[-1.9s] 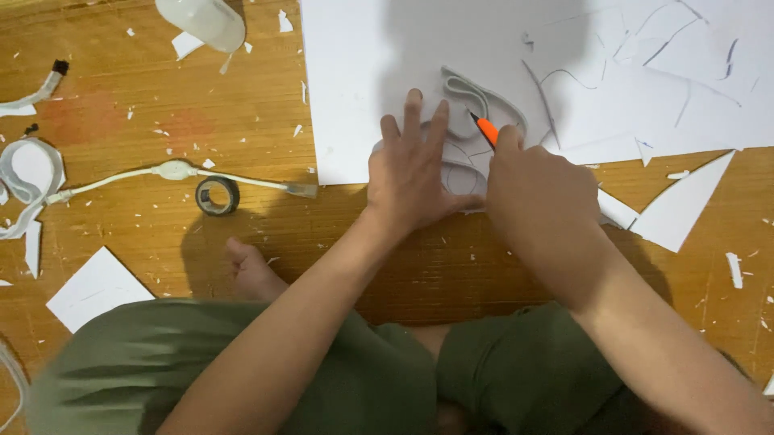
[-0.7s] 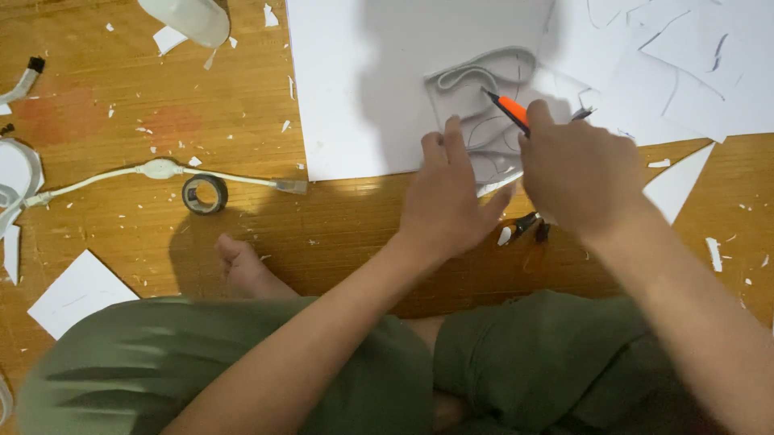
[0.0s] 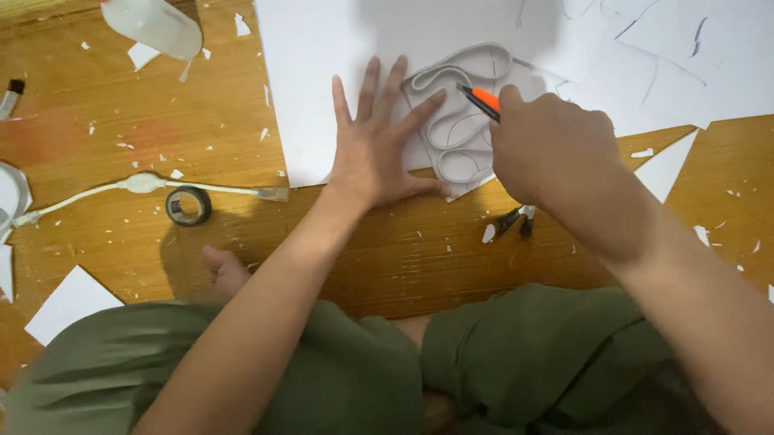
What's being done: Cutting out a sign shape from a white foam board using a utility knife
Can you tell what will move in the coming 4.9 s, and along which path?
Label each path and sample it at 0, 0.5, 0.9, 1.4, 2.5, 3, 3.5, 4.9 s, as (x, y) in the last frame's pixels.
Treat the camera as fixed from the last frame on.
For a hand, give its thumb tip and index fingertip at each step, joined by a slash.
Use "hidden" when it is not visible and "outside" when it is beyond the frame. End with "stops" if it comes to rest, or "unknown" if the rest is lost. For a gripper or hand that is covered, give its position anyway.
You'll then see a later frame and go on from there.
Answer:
white foam board piece with looped LED strip: (484, 117) (487, 118) (492, 117) (503, 115) (502, 102) (506, 103) (506, 106) (497, 111)
orange and black utility knife: (495, 106) (496, 114) (506, 119) (504, 108) (485, 138) (486, 154) (482, 169) (483, 187)
left hand: (445, 196)/(443, 92) (451, 196)/(444, 92) (478, 206)/(445, 114) (467, 186)/(449, 94) (460, 157)/(454, 102) (470, 144)/(458, 109) (468, 145)/(458, 109) (482, 164)/(458, 108)
right hand: (496, 124)/(521, 129) (499, 129)/(516, 147) (513, 134)/(522, 145) (523, 136)/(532, 152) (480, 184)/(494, 180) (474, 187)/(496, 186) (466, 203)/(495, 198) (478, 215)/(495, 212)

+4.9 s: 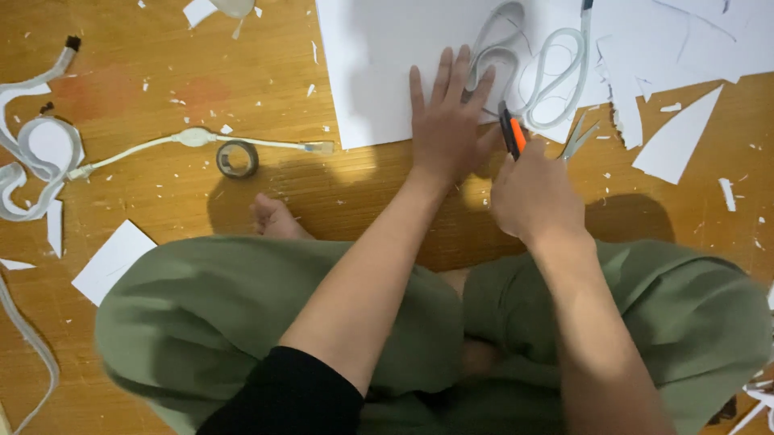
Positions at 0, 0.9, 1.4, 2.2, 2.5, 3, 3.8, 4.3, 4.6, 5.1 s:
white foam board piece with looped LED strip: (527, 68) (523, 73) (524, 71) (526, 70) (522, 68) (518, 63) outside outside outside outside
orange and black utility knife: (516, 139) (516, 142) (516, 144) (524, 149) (526, 152) (531, 174) outside outside stops
left hand: (511, 121)/(490, 66) (494, 73)/(448, 10) (498, 67)/(456, 11) (498, 66)/(464, 1) (497, 65)/(463, 1) (494, 58)/outside outside outside outside outside
right hand: (512, 164)/(526, 164) (509, 168)/(524, 168) (505, 171)/(522, 171) (502, 181)/(519, 172) (501, 182)/(518, 174) (505, 200)/(518, 197) outside/(591, 5) outside outside outside

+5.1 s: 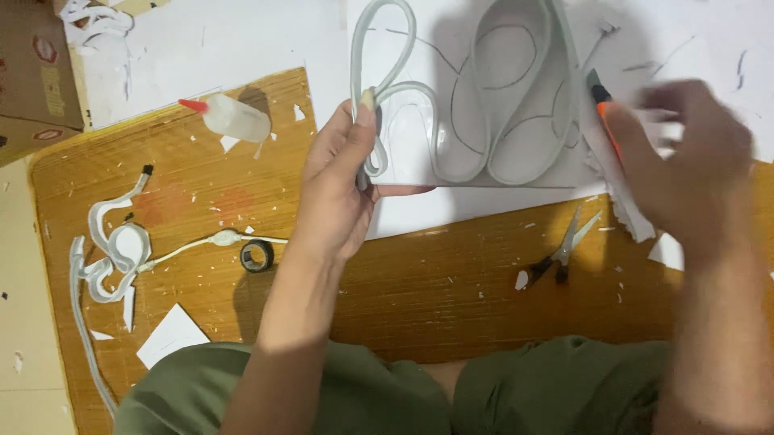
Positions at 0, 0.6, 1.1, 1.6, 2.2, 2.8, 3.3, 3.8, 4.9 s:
white foam board piece with looped LED strip: (466, 87) (412, 21) (437, 106) (432, 167) (434, 168) (437, 163) (438, 165) (436, 173) (437, 173)
orange and black utility knife: (611, 126) (622, 133) (635, 131) (491, 191) (401, 218) (408, 215) (412, 221) (408, 219) (407, 232)
left hand: (366, 116)/(393, 104) (333, 118)/(329, 50) (362, 124)/(387, 122) (361, 149)/(337, 148) (379, 154)/(348, 117) (396, 152)/(346, 114) (398, 152)/(347, 115) (397, 151)/(349, 115) (417, 180)/(362, 120)
right hand: (619, 119)/(639, 106) (610, 169)/(651, 159) (647, 159)/(649, 168) (513, 197)/(508, 209) (426, 245)/(439, 243) (420, 249)/(436, 238) (412, 253)/(420, 245) (411, 259)/(426, 244) (415, 267)/(433, 242)

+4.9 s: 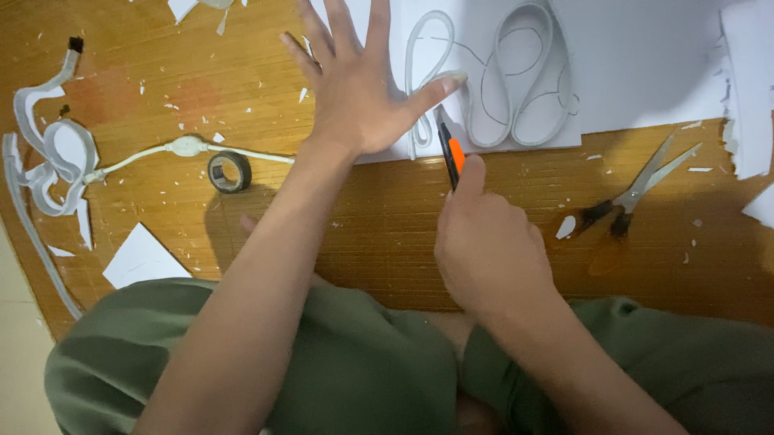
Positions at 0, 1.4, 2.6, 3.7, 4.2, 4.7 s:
white foam board piece with looped LED strip: (490, 75) (487, 90) (494, 85) (492, 77) (490, 77) (485, 79)
orange and black utility knife: (453, 160) (444, 168) (458, 196) (512, 153) (470, 158) (471, 146)
left hand: (457, 87)/outside (463, 118)/(417, 57) (461, 117)/(413, 46) (459, 143)/(401, 55) (436, 97)/(386, 31) (443, 93)/(384, 31)
right hand: (449, 208)/(473, 175) (447, 229)/(471, 174) (468, 254)/(484, 207) (521, 186)/(540, 172) (468, 199)/(490, 159) (470, 208)/(495, 144)

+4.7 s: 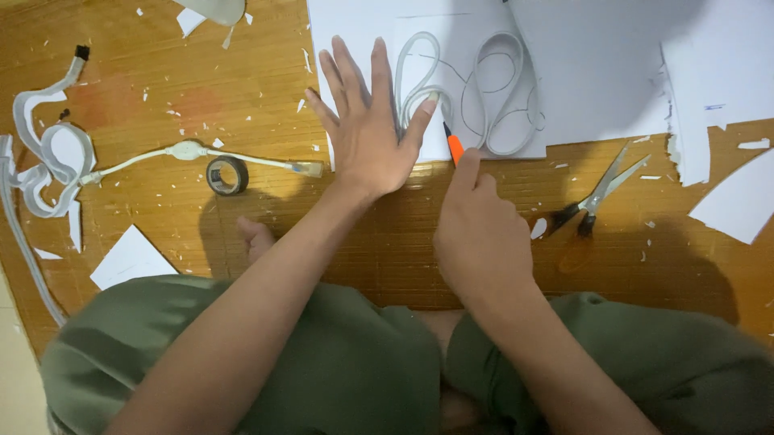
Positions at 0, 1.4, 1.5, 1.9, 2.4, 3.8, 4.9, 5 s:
white foam board piece with looped LED strip: (469, 89) (474, 79) (476, 85) (474, 89) (487, 95) (438, 138) (429, 139) (429, 141)
orange and black utility knife: (456, 151) (481, 207) (472, 220) (533, 199) (600, 57) (469, 97) (435, 95) (428, 114)
left hand: (430, 102)/(375, 43) (438, 88)/(386, 29) (432, 93)/(393, 33) (436, 125)/(383, 89) (429, 109)/(406, 83) (400, 90)/(369, 2) (442, 74)/outside (449, 88)/outside
right hand: (456, 209)/(478, 150) (478, 246)/(494, 237) (477, 251)/(493, 249) (539, 233)/(549, 230) (576, 94)/(586, 117) (472, 104)/(489, 94) (475, 93)/(473, 82) (464, 114)/(473, 96)

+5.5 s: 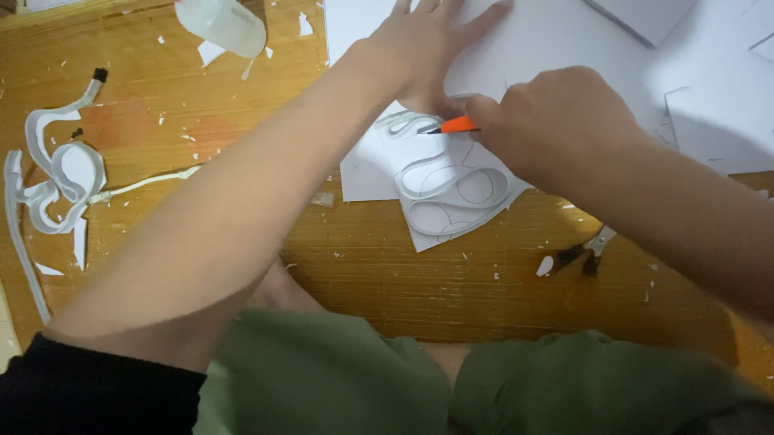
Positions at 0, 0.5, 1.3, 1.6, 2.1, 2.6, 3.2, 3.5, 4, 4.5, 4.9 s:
white foam board piece with looped LED strip: (452, 169) (452, 169) (461, 159) (459, 160) (461, 158) (461, 159) (469, 156) (484, 148) (531, 104) (538, 117) (528, 134)
orange and black utility knife: (466, 123) (473, 126) (467, 145) (463, 153) (469, 160) (549, 147) (548, 75) (583, 67) (667, 53) (674, 51) (650, 55)
left hand: (458, 117)/(506, 5) (464, 111)/(499, 12) (475, 114)/(481, 33) (472, 113)/(487, 18) (476, 108)/(490, 16) (479, 112)/outside (449, 156)/(402, 124) (458, 138)/(420, 120) (470, 135)/(493, 68) (493, 110)/(499, 94) (502, 114)/(503, 99)
right hand: (513, 128)/(489, 104) (527, 126)/(496, 102) (482, 197)/(487, 197) (471, 202)/(482, 201) (474, 207)/(489, 203) (548, 164)/(567, 193) (520, 119)/(543, 123) (537, 121)/(558, 123) (600, 79)/(626, 92) (616, 62)/(629, 87) (607, 68)/(613, 91)

